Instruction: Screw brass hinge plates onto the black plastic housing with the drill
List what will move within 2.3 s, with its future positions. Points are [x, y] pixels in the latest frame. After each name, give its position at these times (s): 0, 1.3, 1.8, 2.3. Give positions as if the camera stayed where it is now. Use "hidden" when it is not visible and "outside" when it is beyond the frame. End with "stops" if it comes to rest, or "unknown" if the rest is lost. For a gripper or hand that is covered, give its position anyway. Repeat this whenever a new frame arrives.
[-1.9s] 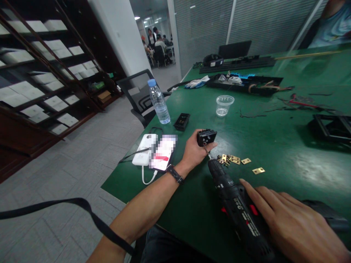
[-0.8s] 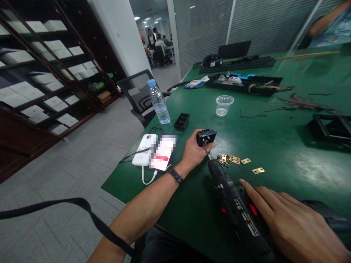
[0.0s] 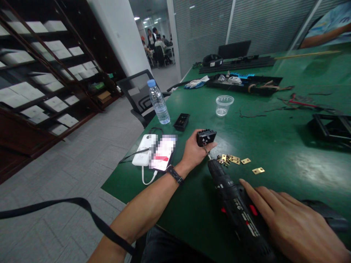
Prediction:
black cordless drill: [237, 206] [237, 207] [239, 199] [241, 192]

